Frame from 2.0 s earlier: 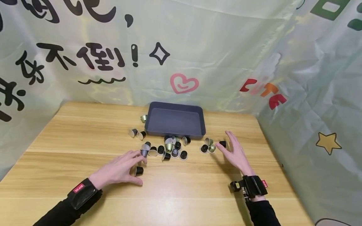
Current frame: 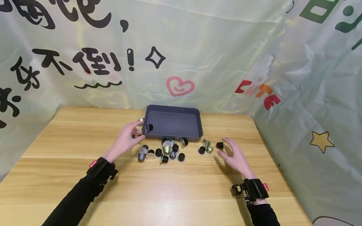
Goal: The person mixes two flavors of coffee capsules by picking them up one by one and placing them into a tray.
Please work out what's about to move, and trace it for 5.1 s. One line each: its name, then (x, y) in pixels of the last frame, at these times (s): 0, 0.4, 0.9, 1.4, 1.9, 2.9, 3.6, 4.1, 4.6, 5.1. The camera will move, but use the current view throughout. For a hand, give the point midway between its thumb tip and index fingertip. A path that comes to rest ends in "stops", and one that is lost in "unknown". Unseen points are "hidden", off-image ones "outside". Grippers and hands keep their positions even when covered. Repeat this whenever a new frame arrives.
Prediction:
black coffee capsule: (219, 145) (219, 145) (219, 145) (219, 146) (219, 145) (214, 137) (198, 128) (193, 134) stops
left hand: (145, 130) (128, 138) (124, 140) (123, 140) (123, 141) (123, 144) (125, 146) (130, 149) (140, 156) (144, 159)
right hand: (224, 145) (222, 145) (223, 145) (221, 145) (221, 145) (216, 138) (200, 129) (208, 131) (212, 136) (211, 137)

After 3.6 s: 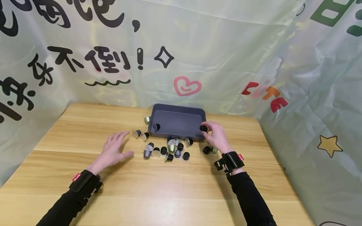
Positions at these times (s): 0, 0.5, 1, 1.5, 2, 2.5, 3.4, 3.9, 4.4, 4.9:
black coffee capsule: (204, 128) (198, 134) stops
purple-grey coffee capsule: (147, 154) (147, 154) (147, 154) (147, 154) (147, 155) (140, 158) (146, 142) (154, 127) (160, 122) (163, 126)
left hand: (132, 143) (137, 146) (146, 154) (149, 156) (149, 159) (147, 161) (152, 143) (161, 127) (166, 122) (167, 127)
right hand: (205, 129) (213, 131) (217, 136) (216, 137) (216, 138) (216, 138) (217, 140) (217, 141) (214, 146) (213, 148)

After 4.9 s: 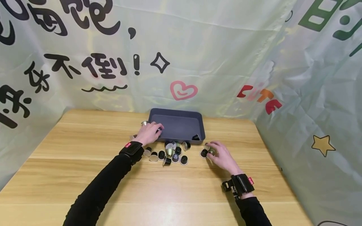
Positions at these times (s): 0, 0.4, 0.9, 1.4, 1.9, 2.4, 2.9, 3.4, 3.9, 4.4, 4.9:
green-gold coffee capsule: (208, 147) (208, 147) (208, 147) (208, 147) (208, 148) (210, 147) (204, 134) (191, 129) (188, 131) (187, 135) (187, 135)
left hand: (165, 131) (165, 132) (156, 131) (141, 136) (143, 137) (145, 135) (144, 136) (144, 138) (145, 138) (146, 143) (144, 143)
right hand: (210, 151) (210, 151) (209, 151) (210, 151) (209, 150) (211, 149) (206, 137) (193, 131) (190, 133) (196, 135) (201, 137)

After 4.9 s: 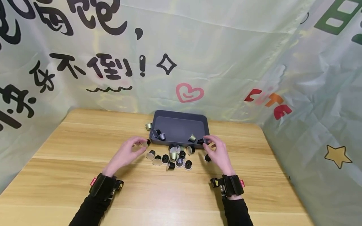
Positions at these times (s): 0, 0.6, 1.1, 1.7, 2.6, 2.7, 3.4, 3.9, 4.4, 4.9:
green-gold coffee capsule: (149, 126) (149, 126) (149, 126) (147, 125) (164, 124) (164, 125) (177, 135) stops
left hand: (148, 146) (147, 129) (152, 127) (150, 126) (167, 125) (168, 126) (149, 129) (140, 135) (139, 135) (137, 134)
right hand: (206, 142) (207, 141) (206, 141) (205, 141) (204, 141) (205, 141) (219, 146) (226, 154) (223, 156) (219, 159)

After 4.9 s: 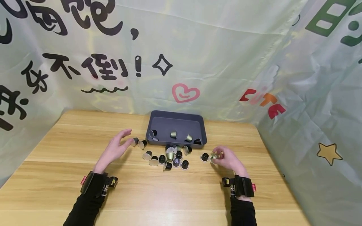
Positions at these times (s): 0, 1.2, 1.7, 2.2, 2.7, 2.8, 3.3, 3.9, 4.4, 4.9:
green-gold coffee capsule: (214, 157) (214, 149) (200, 131) (190, 130) stops
dark grey coffee capsule: (135, 142) (135, 142) (135, 142) (135, 142) (135, 142) (135, 142) (133, 143) (132, 145) (129, 145) (127, 147)
left hand: (133, 135) (134, 136) (135, 136) (138, 139) (138, 140) (139, 141) (139, 143) (137, 144) (132, 146) (130, 150)
right hand: (216, 158) (217, 149) (202, 132) (194, 127) (204, 134) (205, 136) (206, 139) stops

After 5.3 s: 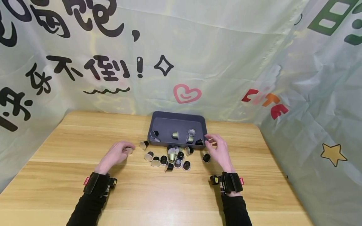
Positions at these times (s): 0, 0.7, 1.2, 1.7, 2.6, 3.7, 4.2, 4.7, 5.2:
dark grey coffee capsule: (128, 149) (127, 147) (134, 140) (149, 138) (156, 137) (174, 138) stops
left hand: (134, 152) (133, 147) (140, 141) (155, 138) (161, 136) (146, 137) stops
right hand: (209, 140) (209, 139) (208, 140) (208, 140) (208, 140) (207, 140) (202, 145) (195, 152) (191, 153)

